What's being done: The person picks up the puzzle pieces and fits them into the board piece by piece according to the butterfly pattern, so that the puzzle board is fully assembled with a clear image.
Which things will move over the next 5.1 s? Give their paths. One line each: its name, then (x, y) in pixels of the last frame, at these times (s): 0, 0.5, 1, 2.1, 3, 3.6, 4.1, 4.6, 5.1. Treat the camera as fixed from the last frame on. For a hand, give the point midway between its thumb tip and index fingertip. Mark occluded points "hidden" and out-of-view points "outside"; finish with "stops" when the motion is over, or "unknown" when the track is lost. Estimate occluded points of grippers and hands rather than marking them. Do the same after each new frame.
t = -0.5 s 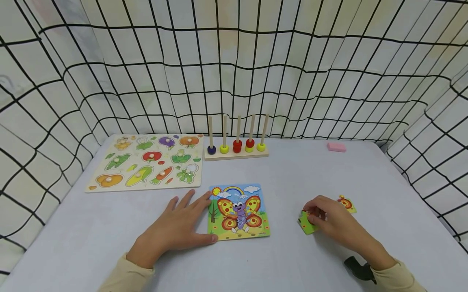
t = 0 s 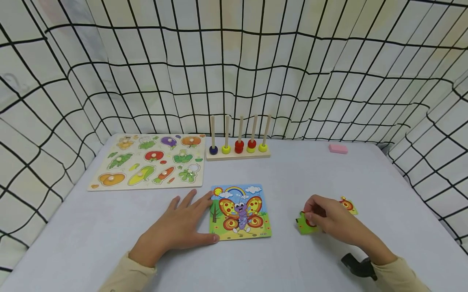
green puzzle piece with wing edge: (307, 223) (281, 215) (255, 208) (220, 222) stops
right hand: (295, 215) (271, 205) (246, 201) (215, 213) (214, 217) (215, 220) (222, 219) (248, 208) (274, 203)

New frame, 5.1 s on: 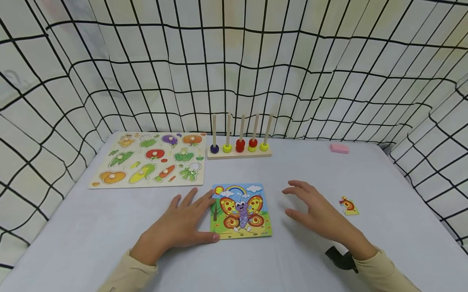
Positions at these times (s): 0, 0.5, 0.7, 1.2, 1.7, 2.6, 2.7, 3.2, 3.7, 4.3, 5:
purple butterfly body puzzle piece: (331, 224) (331, 224) (331, 224) (331, 224) (331, 224) (333, 225) (332, 225) (332, 222) (331, 222) (330, 219) (314, 218)
right hand: (275, 203) (295, 204) (305, 203) (318, 213) (314, 222) (315, 231) (315, 231) (314, 222) (315, 226) (318, 215) (312, 215)

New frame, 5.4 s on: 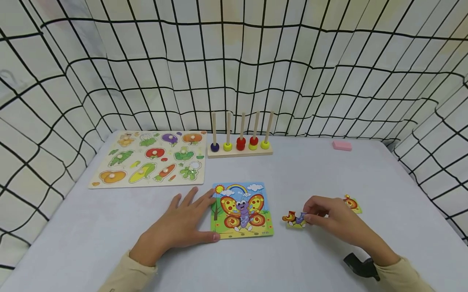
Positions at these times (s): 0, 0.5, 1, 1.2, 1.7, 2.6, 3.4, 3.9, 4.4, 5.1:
purple butterfly body puzzle piece: (295, 219) (278, 217) (262, 216) (255, 215) (248, 213) (241, 217) (239, 222) stops
right hand: (295, 216) (278, 213) (261, 210) (255, 210) (247, 210) (238, 216) (238, 218) (237, 218) (247, 216) (287, 208)

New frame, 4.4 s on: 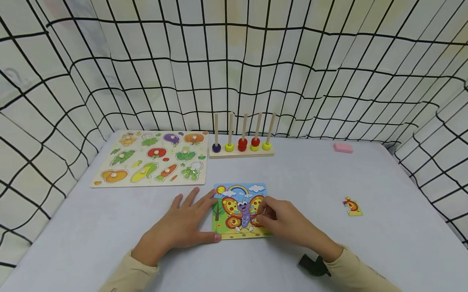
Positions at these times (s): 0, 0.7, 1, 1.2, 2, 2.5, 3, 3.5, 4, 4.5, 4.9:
right hand: (249, 217) (288, 209) (303, 210) (317, 207) (337, 212) (339, 213) (338, 214) (335, 208) (336, 209) (341, 203) (342, 199)

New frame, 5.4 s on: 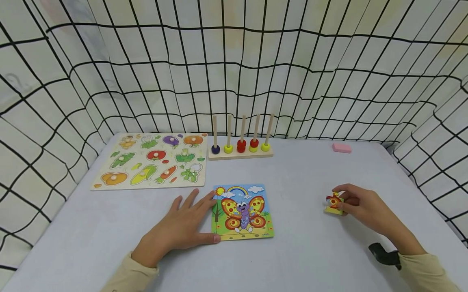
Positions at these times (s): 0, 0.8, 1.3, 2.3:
orange and yellow wing puzzle piece: (334, 204) (303, 209) (287, 210) (261, 218)
right hand: (323, 200) (293, 204) (277, 205) (251, 212)

